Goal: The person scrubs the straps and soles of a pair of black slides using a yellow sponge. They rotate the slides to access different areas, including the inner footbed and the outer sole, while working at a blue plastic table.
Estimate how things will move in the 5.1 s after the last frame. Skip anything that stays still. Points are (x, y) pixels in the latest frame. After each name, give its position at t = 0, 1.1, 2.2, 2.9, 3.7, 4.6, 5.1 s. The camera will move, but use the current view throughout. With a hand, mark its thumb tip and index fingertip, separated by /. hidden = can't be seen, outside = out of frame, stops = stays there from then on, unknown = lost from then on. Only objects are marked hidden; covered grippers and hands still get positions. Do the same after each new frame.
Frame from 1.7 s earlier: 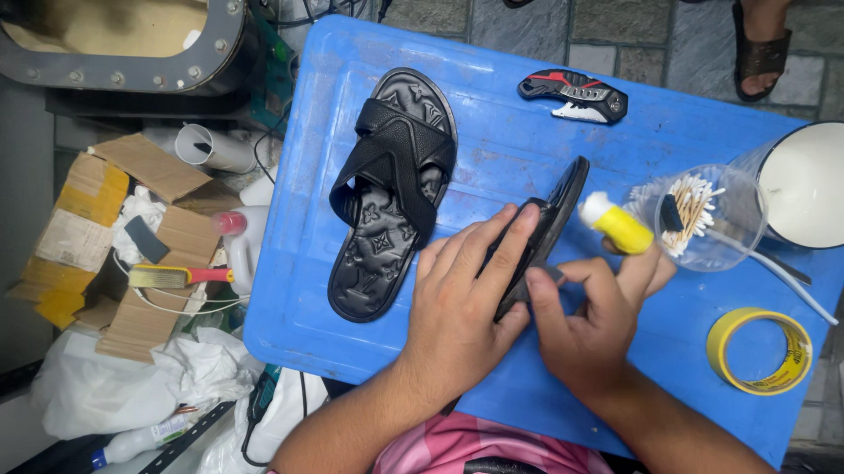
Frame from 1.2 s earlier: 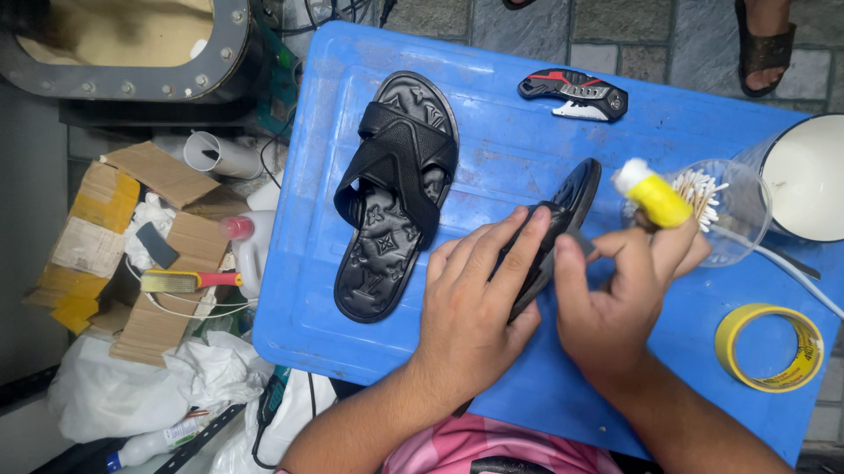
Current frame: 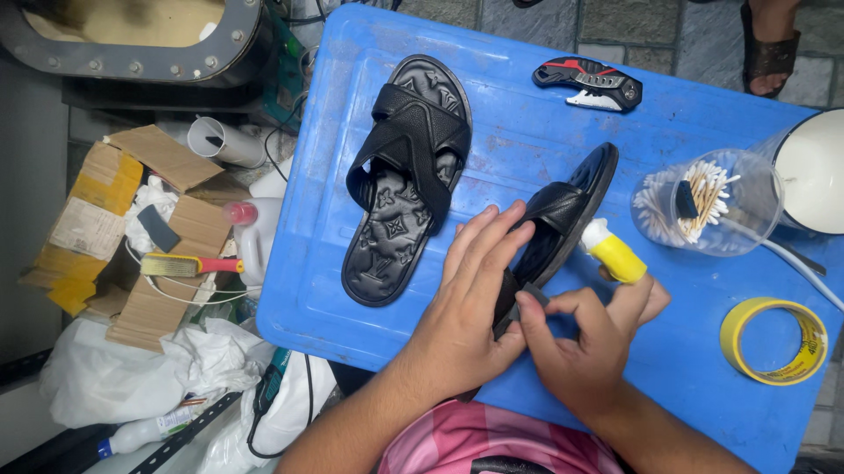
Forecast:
black slide sandal: (538, 261) (554, 261) (558, 261) (558, 261) (549, 260) (548, 257) (541, 253)
small grey sandpaper piece: (535, 295) (556, 297) (580, 298) (575, 281) (569, 279) (563, 284) (574, 240)
left hand: (522, 318)/(525, 222) (524, 301)/(538, 263) (566, 372)/(533, 271) (565, 362)/(537, 271) (543, 338)/(544, 247) (536, 331)/(542, 246) (523, 327)/(536, 246)
right hand: (525, 288)/(554, 302) (546, 293)/(575, 306) (571, 304)/(592, 309) (556, 289)/(582, 288) (561, 278)/(577, 274) (556, 273)/(577, 269) (562, 247)/(585, 248)

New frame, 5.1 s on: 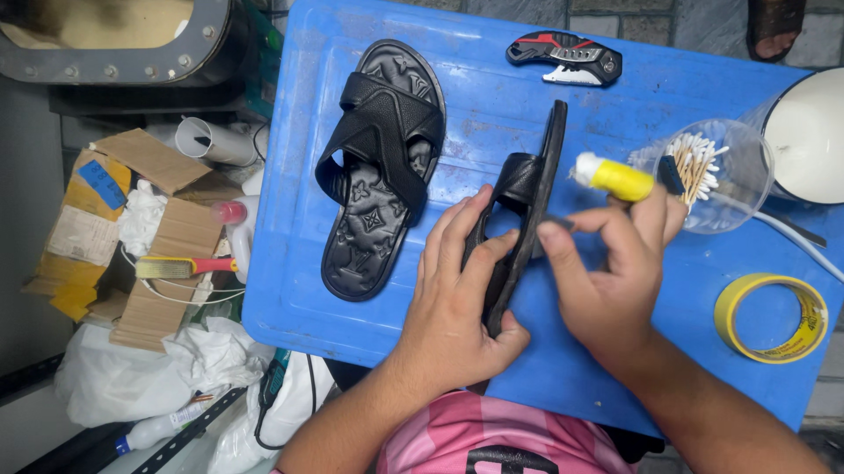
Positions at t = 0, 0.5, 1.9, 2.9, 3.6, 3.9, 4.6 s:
black slide sandal: (521, 244) (511, 260) (508, 253) (495, 255) stops
small grey sandpaper piece: (557, 228) (566, 253) (576, 206) (539, 248) (545, 236) stops
left hand: (507, 319)/(514, 237) (493, 302)/(504, 253) (493, 311)/(501, 255) (478, 312)/(483, 263) stops
right hand: (545, 236)/(569, 235) (559, 263)/(565, 268) (551, 223)/(585, 237) (534, 240)/(543, 241) (528, 237)/(543, 238) (525, 253)/(550, 257) (522, 256)/(541, 262)

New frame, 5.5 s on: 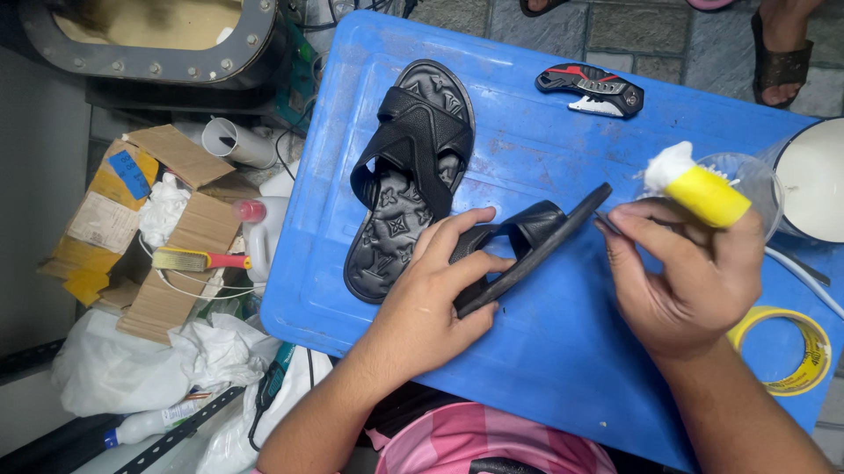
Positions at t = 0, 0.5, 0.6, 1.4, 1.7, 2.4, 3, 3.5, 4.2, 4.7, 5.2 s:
black slide sandal: (508, 266) (508, 265) (508, 264) (523, 268) (529, 272) (546, 243) (583, 213) (580, 214) (581, 210) (583, 206) (589, 207)
small grey sandpaper piece: (607, 221) (608, 206) (589, 225) (608, 214) (616, 213) (561, 241) hidden hidden hidden (562, 266) hidden
left hand: (492, 312)/(506, 267) (497, 306)/(505, 263) (498, 306)/(506, 263) (506, 318)/(521, 271) (506, 327)/(526, 276) (487, 320)/(471, 289) (505, 301)/(494, 269) (500, 309)/(496, 259) (511, 310)/(507, 259) stops
right hand: (611, 227)/(625, 216) (580, 231)/(588, 211) (570, 245)/(577, 227) (576, 247)/(578, 230) (587, 244)/(598, 228) (555, 248)/(564, 234) (514, 298)/(509, 278) (528, 307)/(513, 289) (534, 313)/(523, 284) (543, 301)/(533, 274) (529, 306)/(526, 280)

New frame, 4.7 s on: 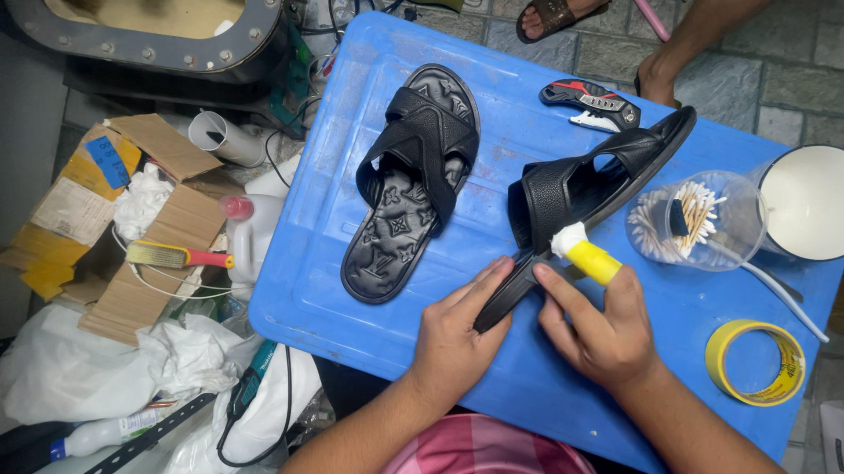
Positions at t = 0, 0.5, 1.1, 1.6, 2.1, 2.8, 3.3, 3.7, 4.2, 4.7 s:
black slide sandal: (580, 213) (585, 215) (591, 213) (592, 205) (589, 206) (587, 205) (589, 205) stops
right hand: (538, 305)/(533, 276) (527, 308)/(528, 281) (525, 316)/(529, 290) (533, 313)/(532, 288) (527, 313)/(523, 286) (539, 304)/(533, 278) (540, 307)/(533, 281) (526, 320)/(518, 299) (527, 312)/(525, 289) (522, 311)/(521, 287)

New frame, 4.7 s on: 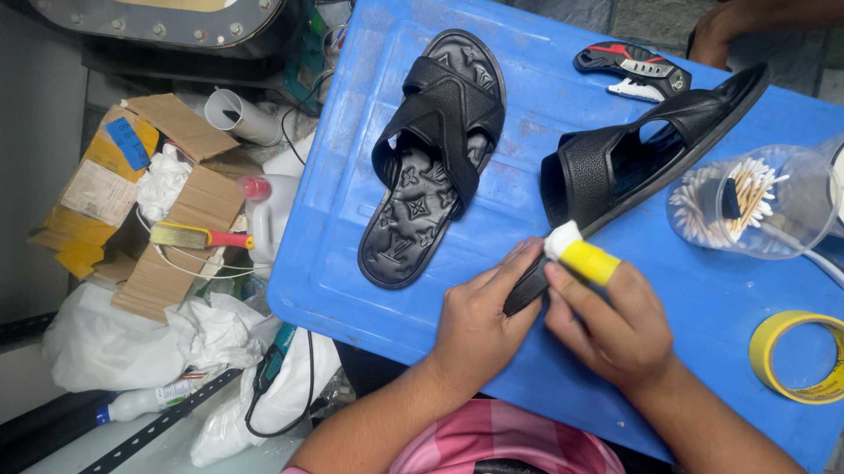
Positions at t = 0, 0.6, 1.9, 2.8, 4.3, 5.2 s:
black slide sandal: (625, 179) (628, 174) (433, 285) (482, 279) (472, 281) (476, 283)
left hand: (533, 294)/(535, 241) (537, 292)/(537, 237) (539, 258)/(533, 251) (479, 313)/(505, 239) stops
right hand: (543, 299)/(542, 275) (546, 300)/(545, 278) (592, 250)/(593, 223) (560, 272)/(559, 245) (548, 282)/(545, 256) (551, 274)/(553, 248)

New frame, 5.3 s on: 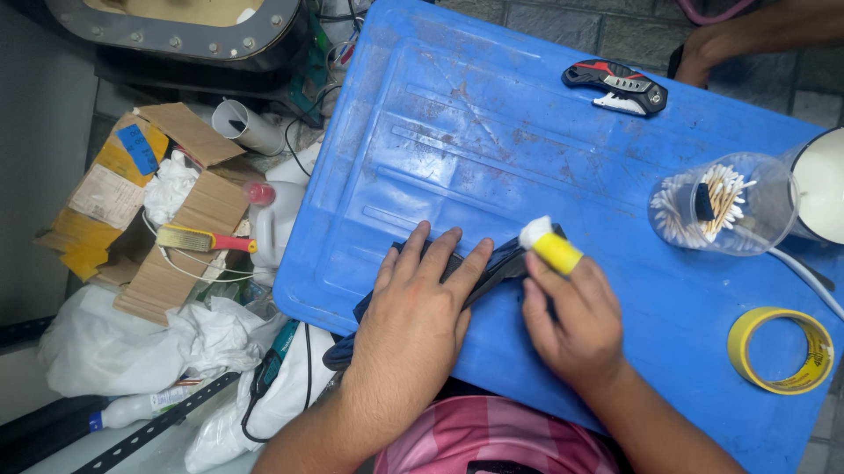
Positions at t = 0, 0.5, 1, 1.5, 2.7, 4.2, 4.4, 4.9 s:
black slide sandal: (459, 280) (459, 277) (450, 267) (442, 255) (441, 277) stops
small grey sandpaper piece: (555, 236) (556, 236) (582, 246) (582, 257) (538, 266) (510, 275) (520, 250) (508, 277)
left hand: (466, 307)/(486, 238) (468, 304)/(487, 237) (456, 296)/(469, 218) (399, 290)/(375, 262) (461, 330)/(464, 224) (470, 326)/(487, 244) (466, 328)/(487, 245) (463, 327)/(481, 243)
right hand: (531, 277)/(533, 253) (539, 271)/(538, 245) (590, 258)/(594, 244) (589, 260)/(591, 263) (551, 269)/(556, 262) (503, 283)/(503, 251) (511, 273)/(518, 240) (507, 302)/(506, 278)

